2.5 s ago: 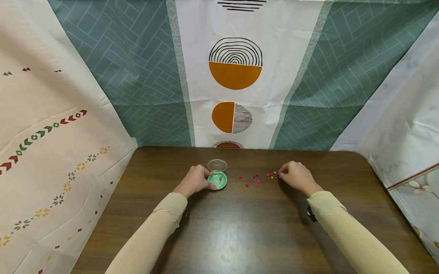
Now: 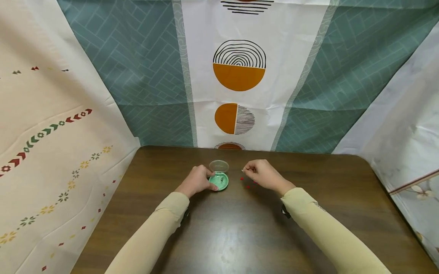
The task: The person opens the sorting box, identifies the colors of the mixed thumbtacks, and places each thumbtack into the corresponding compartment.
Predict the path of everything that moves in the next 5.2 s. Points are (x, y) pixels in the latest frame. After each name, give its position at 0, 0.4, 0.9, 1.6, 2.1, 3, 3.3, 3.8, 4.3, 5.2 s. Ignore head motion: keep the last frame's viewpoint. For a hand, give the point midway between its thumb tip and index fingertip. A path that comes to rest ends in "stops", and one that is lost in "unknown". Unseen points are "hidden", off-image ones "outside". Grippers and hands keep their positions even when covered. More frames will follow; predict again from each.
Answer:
gold thumbtack: (243, 170) (226, 174) (224, 177) stops
right hand: (242, 173) (225, 177) (223, 180) (224, 181) (223, 180) (252, 174) (256, 178) (253, 185) (248, 188) (247, 189)

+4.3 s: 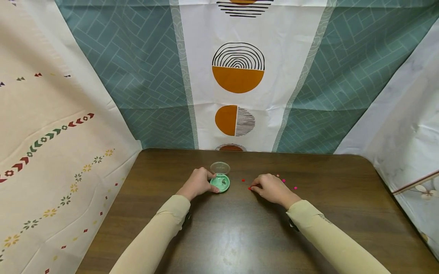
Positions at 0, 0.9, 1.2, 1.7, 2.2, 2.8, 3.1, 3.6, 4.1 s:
red thumbtack: (250, 188) (250, 188) (247, 186) (234, 180) (219, 179) (216, 178) hidden hidden hidden
right hand: (249, 189) (248, 190) (246, 188) (233, 181) (217, 181) stops

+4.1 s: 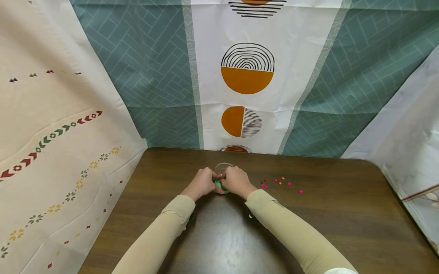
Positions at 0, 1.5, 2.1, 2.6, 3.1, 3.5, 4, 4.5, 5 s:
red thumbtack: (249, 182) (249, 182) (249, 182) (248, 182) (248, 182) (244, 178) (234, 176) (225, 177) (222, 179)
right hand: (220, 183) (251, 176) (247, 182) (247, 183) (246, 181) (242, 177) (233, 176) (223, 178) (220, 180)

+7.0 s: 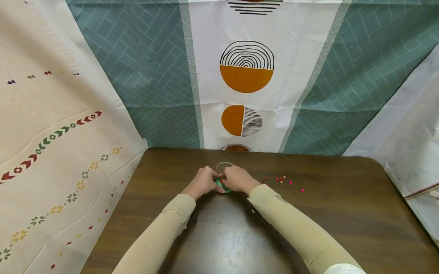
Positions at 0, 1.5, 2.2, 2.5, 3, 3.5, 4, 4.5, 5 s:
red thumbtack: (266, 179) (266, 179) (266, 179) (266, 178) (266, 178) (266, 178) (266, 175) (257, 169) (241, 174)
right hand: (220, 182) (275, 171) (266, 178) (266, 179) (265, 180) (265, 181) (264, 175) (255, 171) (239, 174)

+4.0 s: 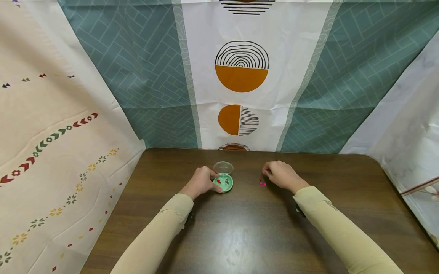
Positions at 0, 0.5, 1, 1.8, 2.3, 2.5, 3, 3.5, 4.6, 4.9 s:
red thumbtack: (263, 174) (254, 168) (238, 173) (220, 178) (220, 180) stops
right hand: (261, 174) (252, 171) (236, 174) (218, 179) (218, 179) (218, 179) (217, 180) (218, 179) (261, 172) (260, 177)

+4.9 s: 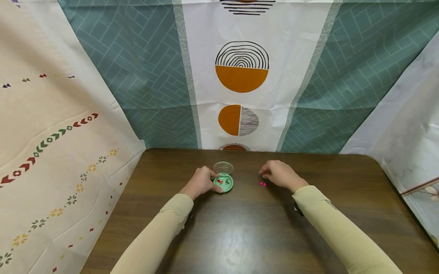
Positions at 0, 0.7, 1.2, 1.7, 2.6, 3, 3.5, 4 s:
dark red thumbtack: (261, 180) (259, 180) (259, 180) (260, 179) (261, 177) (262, 178) (254, 174) (232, 175)
right hand: (260, 176) (259, 181) (258, 181) (259, 180) (261, 178) (261, 178) (252, 174) (229, 176)

